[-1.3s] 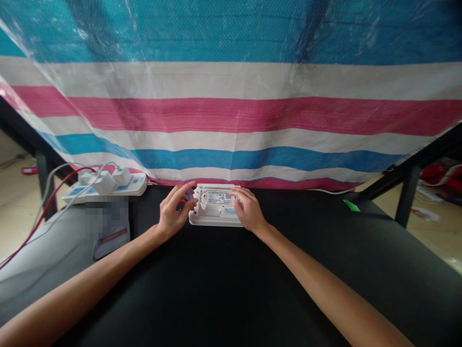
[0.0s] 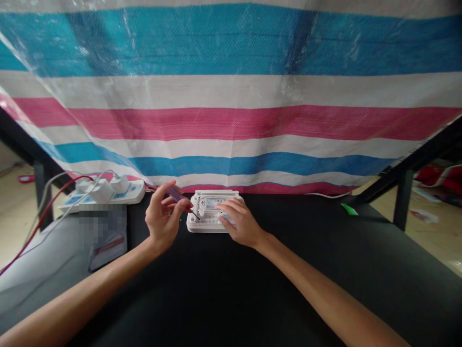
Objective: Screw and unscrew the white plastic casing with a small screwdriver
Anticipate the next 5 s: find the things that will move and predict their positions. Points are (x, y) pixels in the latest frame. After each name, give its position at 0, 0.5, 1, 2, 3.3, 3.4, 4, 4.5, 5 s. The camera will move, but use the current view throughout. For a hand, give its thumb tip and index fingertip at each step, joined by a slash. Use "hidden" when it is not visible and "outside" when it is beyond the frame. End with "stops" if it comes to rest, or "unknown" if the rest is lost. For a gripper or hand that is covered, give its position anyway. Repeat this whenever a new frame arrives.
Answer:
small purple-handled screwdriver: (178, 198) (181, 199) (195, 218) (185, 187) (195, 184) stops
metal screwdriver bit with red collar: (193, 213) (199, 218) (202, 227) (199, 203) (197, 194) stops
left hand: (187, 200)/(174, 180) (189, 202)/(177, 183) (198, 225)/(195, 211) (191, 192)/(182, 174) (199, 183)/(201, 175) (200, 183)/(200, 176) (197, 181)/(200, 174) (201, 183)/(201, 177) (196, 181)/(199, 175)
right hand: (218, 218)/(212, 210) (208, 223)/(210, 231) (253, 200)/(248, 205) (236, 200)/(230, 198) (232, 208)/(224, 203) stops

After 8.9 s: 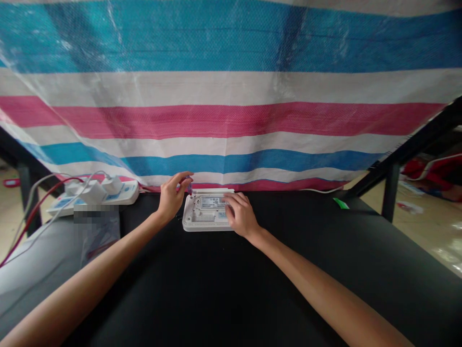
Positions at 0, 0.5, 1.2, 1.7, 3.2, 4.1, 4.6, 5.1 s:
small purple-handled screwdriver: (188, 185) (191, 183) (190, 183) (188, 182) (190, 182) (200, 184) (209, 190) (219, 193)
metal screwdriver bit with red collar: (191, 195) (193, 193) (192, 193) (191, 194) (192, 193) (213, 203) (219, 202) (224, 204)
left hand: (190, 177)/(194, 175) (192, 175)/(197, 175) (191, 177)/(195, 173) (193, 179)/(194, 173) (195, 184)/(194, 172) (208, 184)/(199, 171) (204, 181)/(204, 171) (214, 190)/(221, 179)
right hand: (228, 204)/(220, 201) (228, 205)/(220, 201) (228, 205)/(220, 201) (228, 205)/(220, 201) (228, 205)/(220, 201) (210, 211)/(210, 213) (215, 205)/(222, 217) (216, 204)/(221, 208)

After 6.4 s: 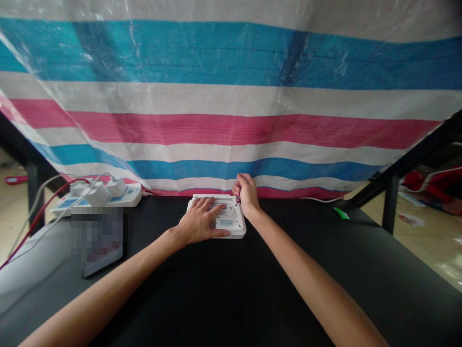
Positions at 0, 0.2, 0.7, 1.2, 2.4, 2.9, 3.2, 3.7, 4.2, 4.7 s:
left hand: (228, 236)/(225, 206) (228, 236)/(225, 206) (224, 235)/(224, 213) stops
right hand: (237, 173)/(239, 178) (239, 177)/(243, 184) (238, 182)/(242, 189) (239, 180)/(238, 191) (238, 184)/(241, 188) (241, 180)/(243, 187) (240, 181)/(243, 185) (247, 177)/(238, 188) (241, 179)/(242, 187) (245, 177)/(237, 188)

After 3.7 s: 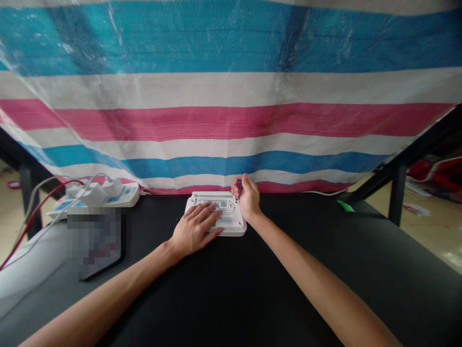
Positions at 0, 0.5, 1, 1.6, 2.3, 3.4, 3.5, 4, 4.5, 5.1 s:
small purple-handled screwdriver: (239, 187) (239, 188) (239, 186) (247, 184) (249, 185) (221, 218) (221, 218) (253, 183) (248, 204) (230, 218)
metal screwdriver bit with red collar: (238, 199) (237, 198) (237, 197) (240, 198) (248, 207) (206, 216) (208, 216) (210, 211) (218, 218) (211, 224)
left hand: (220, 230)/(221, 212) (220, 230)/(221, 212) (220, 230)/(221, 212) (220, 231)/(222, 212) (220, 228)/(222, 211) (203, 213)/(204, 216) (206, 216)/(206, 220) (205, 214)/(209, 214) (208, 224)/(216, 217) (208, 226)/(210, 220)
right hand: (245, 171)/(236, 183) (239, 174)/(240, 183) (243, 172)/(235, 183) (239, 173)/(246, 189) (239, 167)/(247, 178) (213, 226)/(219, 231) (214, 227)/(219, 231) (243, 180)/(241, 185) (237, 212)/(235, 212) (222, 224)/(220, 222)

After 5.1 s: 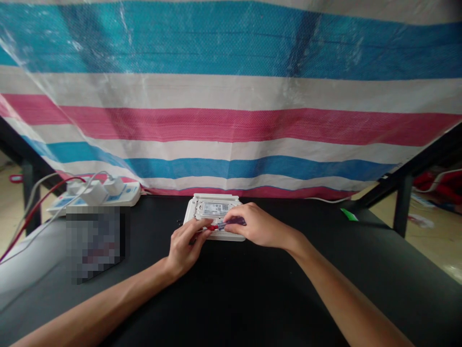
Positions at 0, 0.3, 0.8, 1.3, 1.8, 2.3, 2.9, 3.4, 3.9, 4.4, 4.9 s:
small purple-handled screwdriver: (232, 223) (231, 226) (225, 223) (238, 208) (266, 212) (264, 223) (261, 224) (264, 230) (263, 229) (263, 232) (262, 232)
metal screwdriver bit with red collar: (212, 227) (215, 230) (210, 225) (222, 204) (254, 215) (252, 224) (250, 225) (253, 228) stops
left hand: (209, 230)/(212, 223) (211, 232)/(212, 227) (199, 225)/(194, 216) (198, 225)/(202, 222) (230, 226)/(231, 206) (234, 242)/(236, 207) (236, 242)/(236, 206) (235, 242)/(235, 205) (239, 244)/(236, 207) stops
right hand: (224, 229)/(221, 226) (223, 234)/(219, 230) (223, 230)/(214, 226) (225, 205)/(234, 220) (262, 213)/(262, 222) (261, 223)/(261, 231) (265, 226)/(260, 231) (259, 228)/(258, 236) (263, 228)/(261, 236) (256, 230)/(257, 238) (255, 232)/(258, 239)

